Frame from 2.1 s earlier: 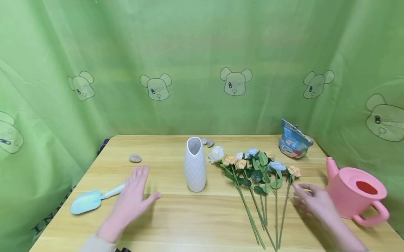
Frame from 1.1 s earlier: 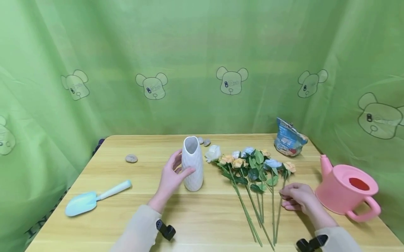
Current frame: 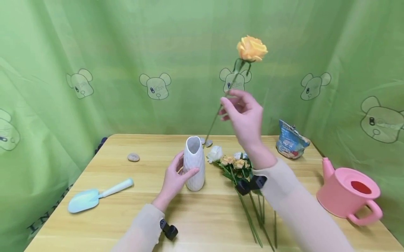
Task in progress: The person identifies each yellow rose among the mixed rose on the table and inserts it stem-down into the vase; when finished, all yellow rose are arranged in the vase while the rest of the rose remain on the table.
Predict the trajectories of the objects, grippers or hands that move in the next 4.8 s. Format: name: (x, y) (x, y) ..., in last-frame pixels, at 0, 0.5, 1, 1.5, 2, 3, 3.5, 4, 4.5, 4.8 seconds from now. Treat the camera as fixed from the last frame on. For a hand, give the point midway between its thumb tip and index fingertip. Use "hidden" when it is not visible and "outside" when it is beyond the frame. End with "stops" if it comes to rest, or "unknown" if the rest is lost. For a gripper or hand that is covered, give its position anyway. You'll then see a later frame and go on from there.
yellow rose: (252, 49) (192, 97) (198, 134) (196, 139) stops
yellow rose: (267, 155) (267, 155) (267, 155) (267, 155) (267, 155) (267, 156) (272, 157) (275, 150) (275, 114) (273, 76)
right hand: (233, 98) (202, 130) (214, 141) (255, 153) (275, 175) (273, 195) (276, 194) (280, 189) (272, 166) (253, 137)

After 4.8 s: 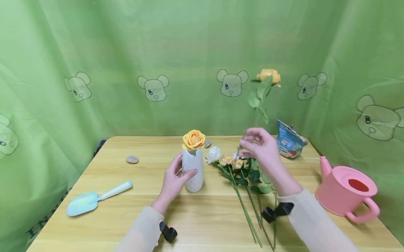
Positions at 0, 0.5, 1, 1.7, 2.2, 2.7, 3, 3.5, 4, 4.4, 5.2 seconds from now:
yellow rose: (269, 77) (238, 51) (195, 100) (187, 126) stops
yellow rose: (227, 161) (227, 161) (227, 161) (227, 161) (227, 161) (227, 161) (225, 161) (226, 162) (232, 151) (242, 119) (249, 54)
right hand: (251, 137) (216, 114) (212, 139) (244, 166) (253, 186) (247, 193) (248, 194) (251, 195) (253, 187) (254, 163) (227, 109)

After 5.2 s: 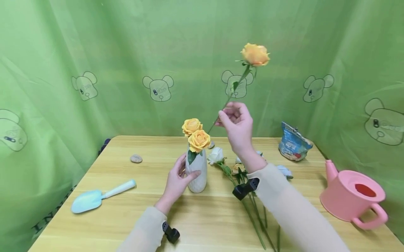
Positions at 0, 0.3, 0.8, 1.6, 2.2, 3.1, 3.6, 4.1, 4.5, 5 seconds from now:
yellow rose: (255, 55) (232, 74) (210, 126) stops
yellow rose: (238, 169) (238, 169) (238, 169) (238, 169) (238, 169) (238, 167) (249, 151) (272, 114) (293, 98) (265, 97)
right hand: (231, 110) (220, 124) (221, 146) (258, 170) (262, 190) (260, 199) (264, 186) (263, 157) (254, 130) (236, 130)

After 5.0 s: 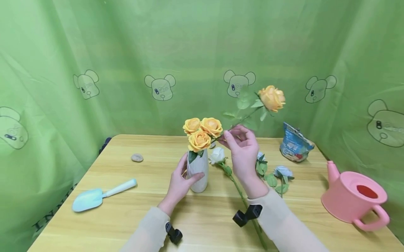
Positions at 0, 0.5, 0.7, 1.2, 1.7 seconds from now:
yellow rose: (271, 98) (252, 115) (245, 116) (227, 109) (226, 111)
right hand: (238, 130) (226, 142) (221, 143) stops

